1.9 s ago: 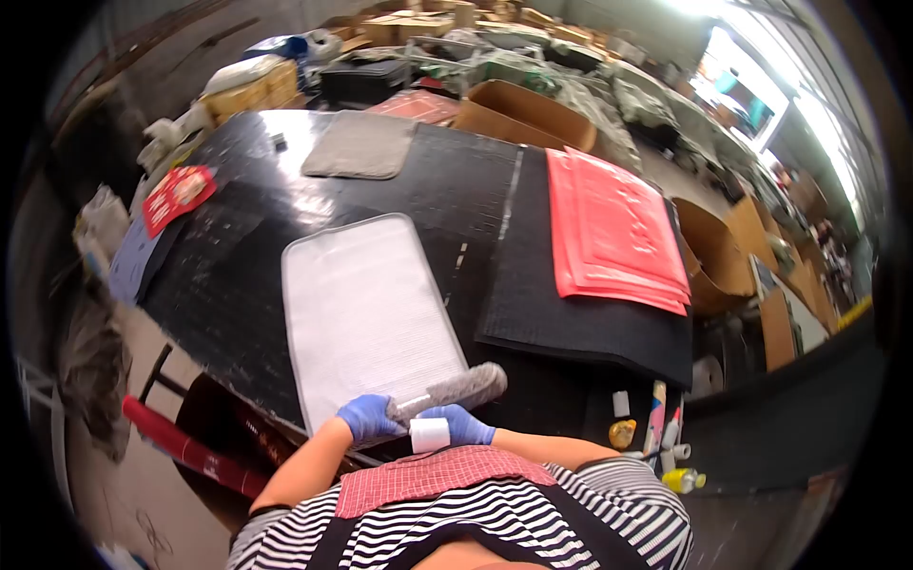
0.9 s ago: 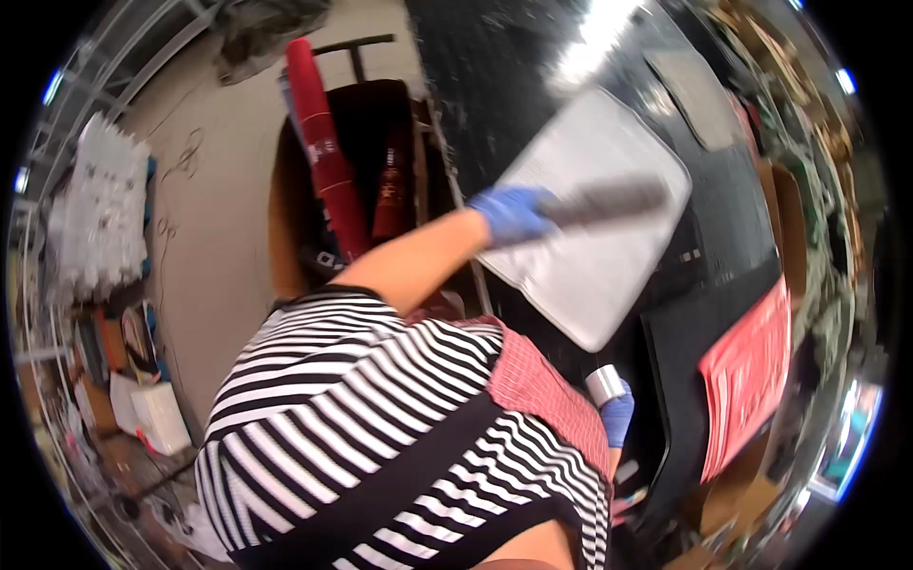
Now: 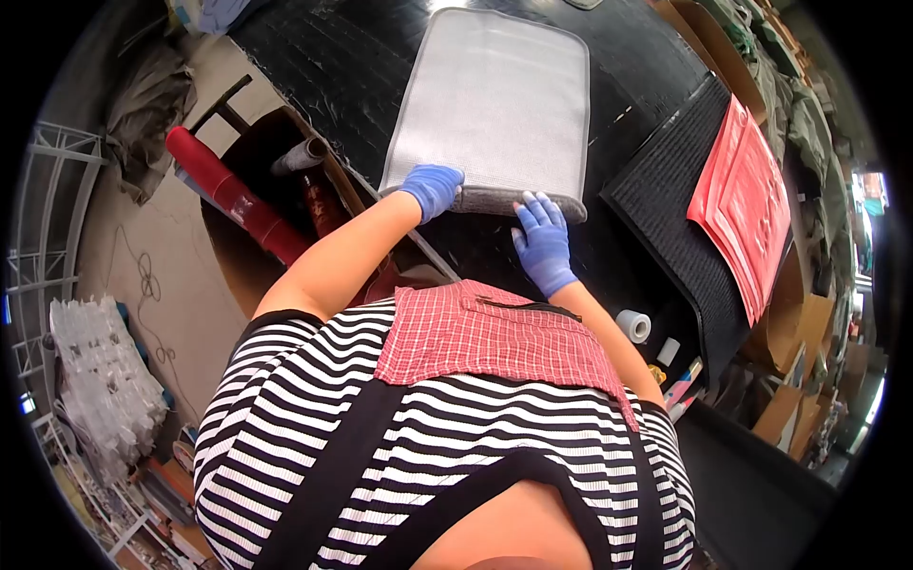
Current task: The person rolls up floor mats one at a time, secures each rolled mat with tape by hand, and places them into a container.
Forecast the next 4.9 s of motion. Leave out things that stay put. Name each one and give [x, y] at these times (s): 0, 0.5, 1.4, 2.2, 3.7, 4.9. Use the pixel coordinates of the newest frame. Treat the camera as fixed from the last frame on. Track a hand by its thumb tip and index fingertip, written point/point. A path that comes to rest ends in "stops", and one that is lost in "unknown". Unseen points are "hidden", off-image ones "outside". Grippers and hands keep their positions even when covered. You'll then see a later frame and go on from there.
gray mat with white backing: [492, 117] [494, 125] [493, 121] [496, 114] [497, 91] [511, 108]
left hand: [456, 190]/[454, 187] [451, 215]/[459, 196] [429, 206]/[436, 195] [436, 173]/[435, 172] [485, 114]/[475, 110] [522, 122]/[523, 93]
right hand: [516, 229]/[518, 206] [516, 228]/[518, 206] [538, 225]/[537, 218] [550, 196]/[553, 195] [526, 134]/[530, 120] [541, 94]/[551, 93]

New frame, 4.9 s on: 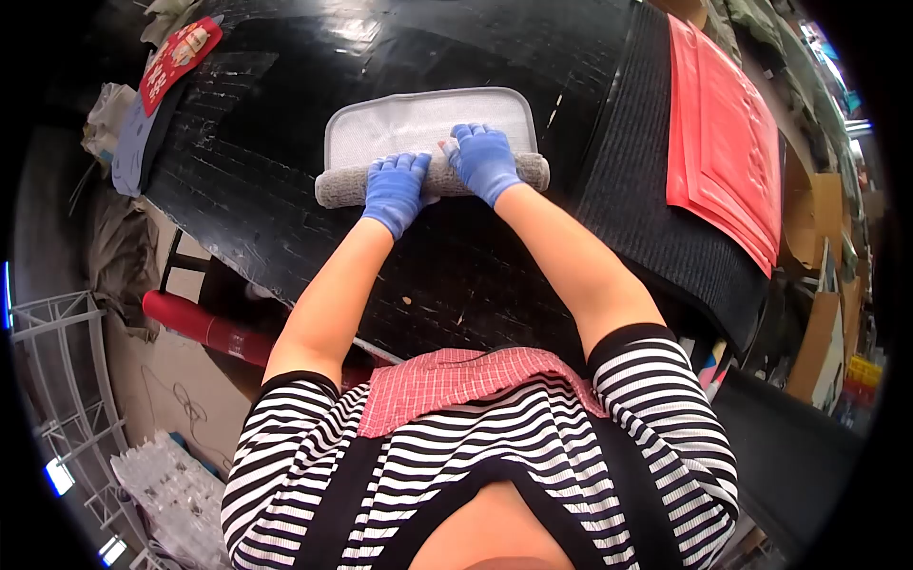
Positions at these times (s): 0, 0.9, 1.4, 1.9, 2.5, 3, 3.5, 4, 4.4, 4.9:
gray mat with white backing: [431, 157] [452, 252] [469, 295] [463, 312] [466, 305] [468, 250] [452, 240] [458, 271] [472, 301] [460, 269]
roll of clear tape: [636, 355] [636, 355] [609, 326] [490, 282] [475, 283] [463, 293] [459, 322] [445, 239] [482, 364] [476, 350]
left hand: [437, 194]/[425, 157] [442, 295]/[438, 255] [462, 341]/[459, 301] [468, 294]/[462, 294] [454, 320]/[456, 306] [438, 267]/[430, 241] [443, 283]/[432, 253] [453, 314]/[432, 265] [452, 340]/[447, 314] [453, 312]/[438, 285]
right hand: [444, 151]/[458, 139] [635, 306]/[637, 292] [607, 318]/[598, 310] [490, 275]/[489, 261] [487, 265]/[476, 259] [457, 275]/[447, 267] [458, 307]/[450, 298] [442, 246]/[436, 233] [479, 345]/[469, 333] [473, 333]/[464, 321]

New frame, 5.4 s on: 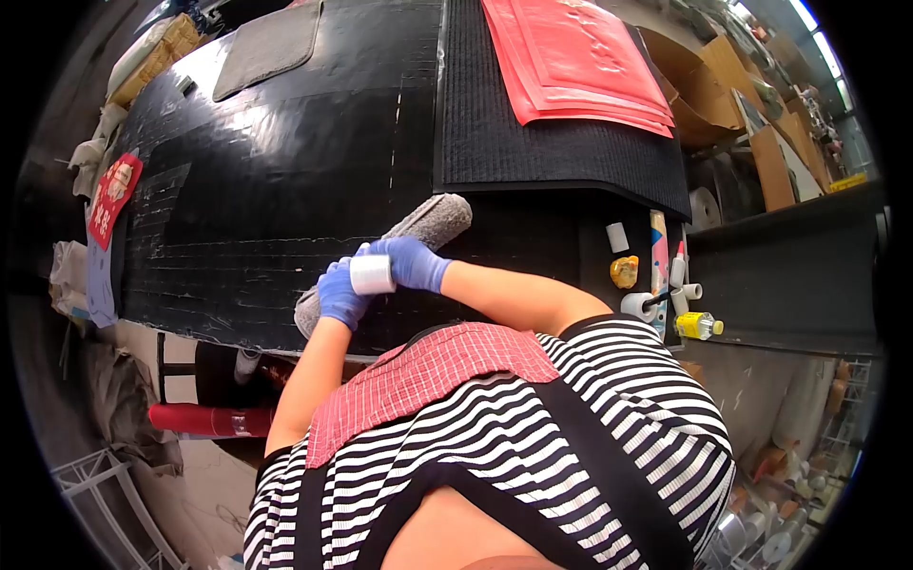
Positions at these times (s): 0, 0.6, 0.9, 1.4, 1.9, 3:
gray mat with white backing: [385, 258] [281, 328] [246, 407] [260, 400] [275, 392] [275, 392]
roll of clear tape: [372, 275] [566, 265] [562, 278] stops
black ribbed mat: [531, 137] [531, 137] [531, 137] [531, 137] [530, 53] [521, 116]
left hand: [385, 285]/[367, 259] [285, 355]/[274, 345] [242, 397]/[233, 403] [275, 357]/[263, 355] [315, 311]/[298, 299] [321, 305]/[307, 292]
right hand: [372, 265]/[361, 264] [577, 267]/[576, 263] [517, 184]/[520, 162] [509, 191]/[498, 161] [571, 98]/[569, 101] [566, 76]/[564, 76]

